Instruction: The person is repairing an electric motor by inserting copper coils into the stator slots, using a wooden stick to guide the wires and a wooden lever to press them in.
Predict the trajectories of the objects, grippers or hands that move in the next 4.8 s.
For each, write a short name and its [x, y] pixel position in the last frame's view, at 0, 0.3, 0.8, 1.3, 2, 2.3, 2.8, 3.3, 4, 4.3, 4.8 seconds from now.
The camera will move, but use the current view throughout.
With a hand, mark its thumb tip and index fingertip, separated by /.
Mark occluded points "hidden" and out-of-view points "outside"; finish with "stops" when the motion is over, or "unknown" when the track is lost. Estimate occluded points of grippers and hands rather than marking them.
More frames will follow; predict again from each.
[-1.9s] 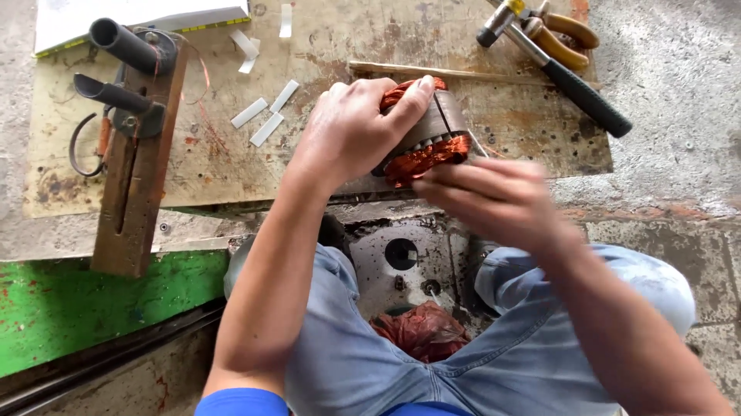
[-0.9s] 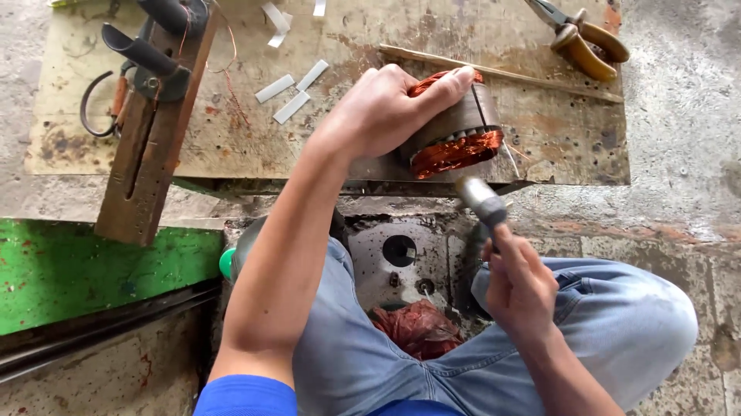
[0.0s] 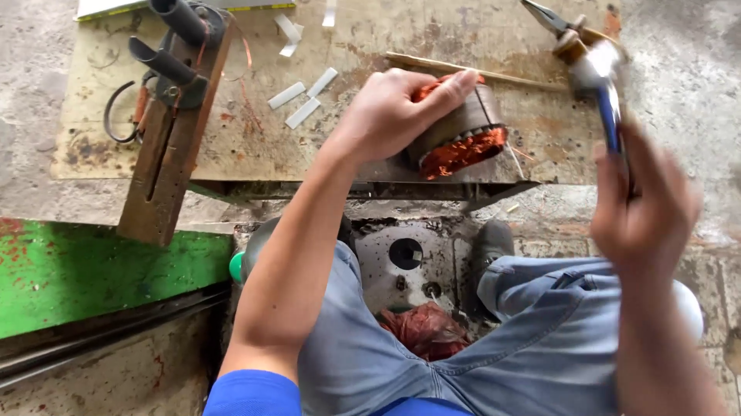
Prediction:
small mallet with black grip: [610, 125] [567, 53] [572, 69] stops
wooden coil winding jig with two pipe pegs: [174, 125] [174, 125] [174, 125] [174, 125] [174, 125] [174, 125] [166, 99] [407, 265] [404, 275] [370, 277] [341, 262]
left hand: [470, 84]/[423, 122] [441, 94]/[413, 41] [504, 179]/[415, 119] [503, 115]/[518, 52] [432, 57]/[436, 22] [266, 71]/[252, 39] [204, 90]/[140, 66] [415, 311]/[379, 263] [392, 284]/[355, 218] [358, 264]/[343, 229] [321, 268]/[290, 220]
right hand: [606, 157]/[616, 124] [570, 68]/[578, 40] [527, 118]/[515, 80] [501, 212]/[494, 204] [474, 170]/[505, 88] [478, 178]/[512, 88] [580, 138]/[626, 57] [455, 277]/[446, 254] [440, 274]/[418, 260] [424, 305]/[406, 256] [356, 256]/[358, 242]

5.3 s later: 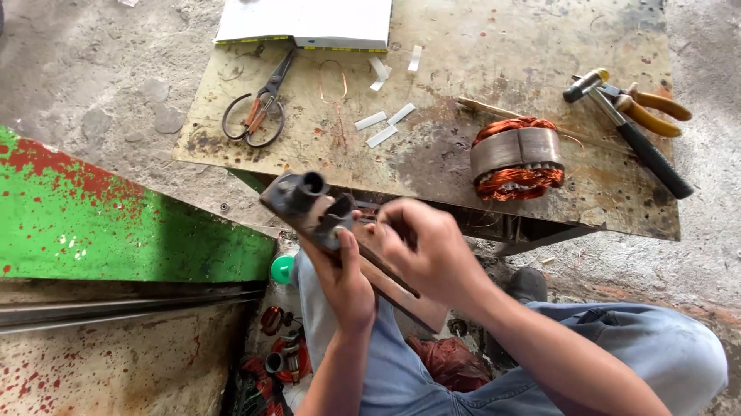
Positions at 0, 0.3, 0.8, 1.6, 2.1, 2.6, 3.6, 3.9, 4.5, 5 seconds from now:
wooden coil winding jig with two pipe pegs: [359, 252] [357, 255] [372, 261] [468, 335] [462, 363] [463, 364] [487, 385] [450, 353] [535, 369] [555, 368]
small loop of copper wire: [333, 81] [333, 81] hidden hidden [444, 354] [453, 354] [471, 353] hidden hidden hidden
left hand: [346, 237]/[300, 216] [346, 237]/[295, 222] [364, 240]/[321, 212] [451, 290]/[421, 247] [429, 319]/[425, 286] [459, 359]/[467, 330] [482, 401]/[501, 376] [436, 366]/[431, 330] [506, 374]/[513, 337] [498, 379]/[508, 332]
right hand: [378, 232]/[374, 227] [325, 158]/[337, 162] [360, 90]/[352, 74] [478, 336]/[477, 311] [456, 377]/[461, 357] [463, 380]/[464, 373] [521, 312]/[507, 269] [489, 352]/[471, 330] [538, 378]/[533, 353] [567, 397]/[556, 354]

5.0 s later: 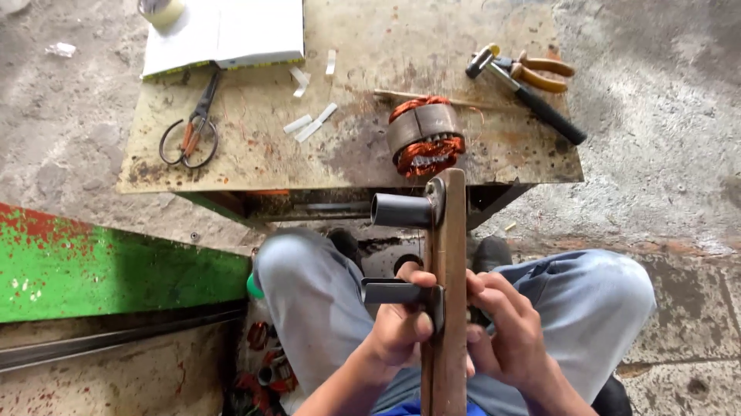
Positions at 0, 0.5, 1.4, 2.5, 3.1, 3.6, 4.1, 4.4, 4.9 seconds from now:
wooden coil winding jig with two pipe pegs: [445, 300] [425, 307] [338, 266] [395, 284] [383, 276] [351, 249] [291, 208] [332, 287] [433, 289]
long copper winding wire: hidden hidden hidden [444, 254] [462, 254] [465, 250] [477, 242] [480, 256] [490, 310]
left hand: [419, 327]/[426, 286] [409, 352]/[409, 293] [273, 223]/[312, 177] [367, 227]/[414, 204] [343, 225]/[380, 200] [344, 187]/[351, 173] [261, 154]/[269, 136] [259, 236]/[325, 199] [403, 214]/[448, 227]
right hand: [471, 326]/[464, 295] [451, 332]/[429, 315] [411, 245]/[412, 208] [433, 277]/[440, 228] [451, 275]/[441, 259] [453, 267]/[442, 256] [473, 259]/[464, 236] [481, 267]/[471, 251] [491, 315]/[486, 293]

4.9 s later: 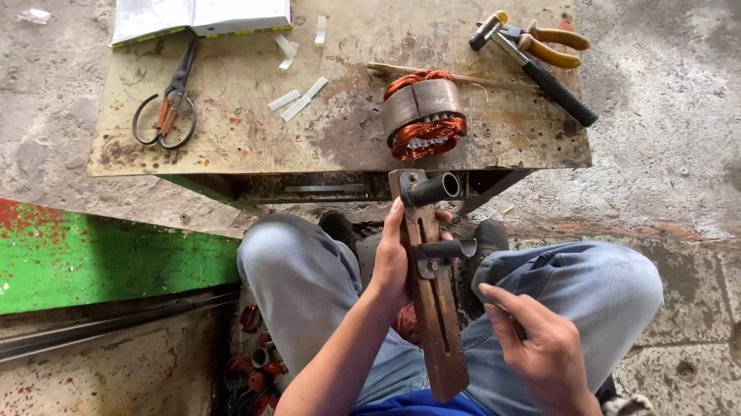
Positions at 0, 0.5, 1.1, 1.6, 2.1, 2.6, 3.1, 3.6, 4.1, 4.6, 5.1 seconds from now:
wooden coil winding jig with two pipe pegs: [428, 281] [426, 281] [430, 272] [431, 272] [429, 263] [424, 221] [364, 255] [453, 165] [478, 163] [492, 129] [489, 130]
long copper winding wire: [489, 304] [445, 244] [465, 189] [462, 196] [456, 199] hidden hidden hidden [453, 250] [455, 247] [463, 241]
left hand: [398, 201]/[446, 215] [403, 202]/[428, 203] [403, 198]/[432, 184] [416, 192]/[445, 195] [415, 178]/[443, 191] [455, 235]/[415, 201] [418, 335]/[470, 283] [451, 280]/[422, 232] [437, 264]/[431, 237] [430, 255]/[430, 230] [422, 246]/[423, 225]
right hand: [489, 310]/[484, 286] [457, 262]/[448, 248] [449, 191]/[438, 170] [443, 194]/[440, 169] [453, 199]/[443, 173] [442, 221]/[440, 224] [464, 298]/[428, 281] [467, 266]/[460, 251] [521, 209]/[509, 215] [498, 244]/[470, 244] [502, 253]/[485, 248]

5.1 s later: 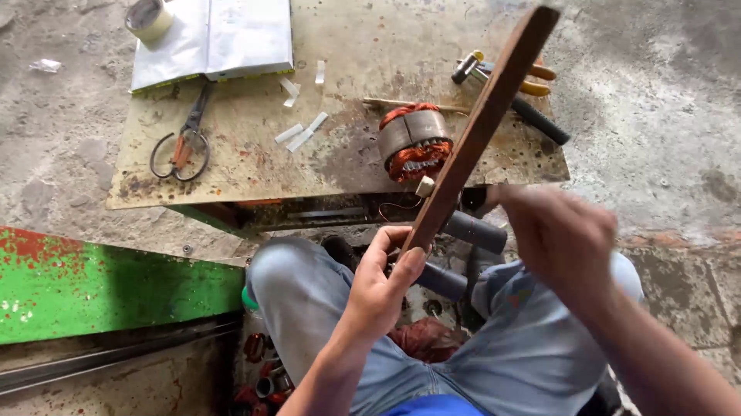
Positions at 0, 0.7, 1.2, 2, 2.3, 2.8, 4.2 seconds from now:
wooden coil winding jig with two pipe pegs: [472, 150] [487, 142] [483, 154] [481, 136] [482, 138] [471, 135] [480, 133]
long copper winding wire: [457, 248] [477, 242] [475, 252] [474, 232] [477, 232] [466, 215] [469, 232]
left hand: [420, 252]/[421, 236] [428, 258]/[430, 238] [420, 264]/[423, 245] [423, 248]/[422, 231] [427, 246]/[424, 230] [427, 237]/[417, 219] [423, 241]/[424, 225]
right hand: [492, 257]/[477, 253] [448, 309]/[447, 304] [481, 258]/[455, 250] [493, 231]/[487, 230] [494, 230]/[491, 224] [458, 309]/[438, 300] [456, 287]/[433, 277]

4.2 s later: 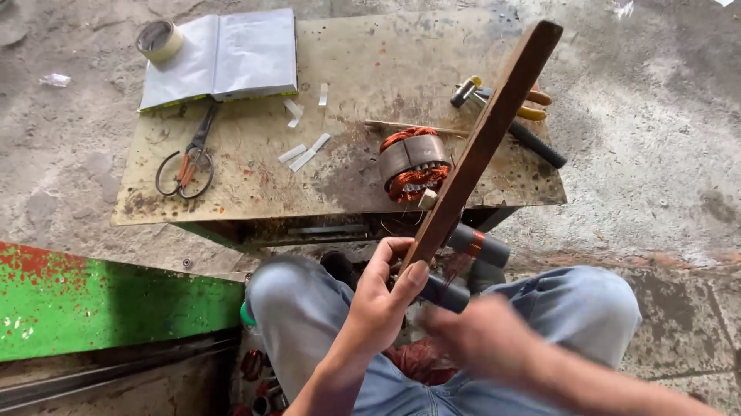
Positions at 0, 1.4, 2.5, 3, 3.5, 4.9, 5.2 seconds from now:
long copper winding wire: [468, 254] [470, 255] [456, 243] [465, 254] [463, 244] [455, 242] [456, 242]
left hand: [422, 266]/[423, 248] [427, 266]/[421, 247] [425, 252]/[417, 237] [425, 262]/[424, 243] [422, 255]/[419, 241] [418, 250]/[415, 235] [418, 252]/[417, 236]
right hand: [455, 309]/[433, 299] [471, 248]/[457, 248] [448, 303]/[444, 305] [457, 291]/[463, 296] [487, 239]/[480, 236] [447, 303]/[444, 303] [446, 301]/[445, 305]

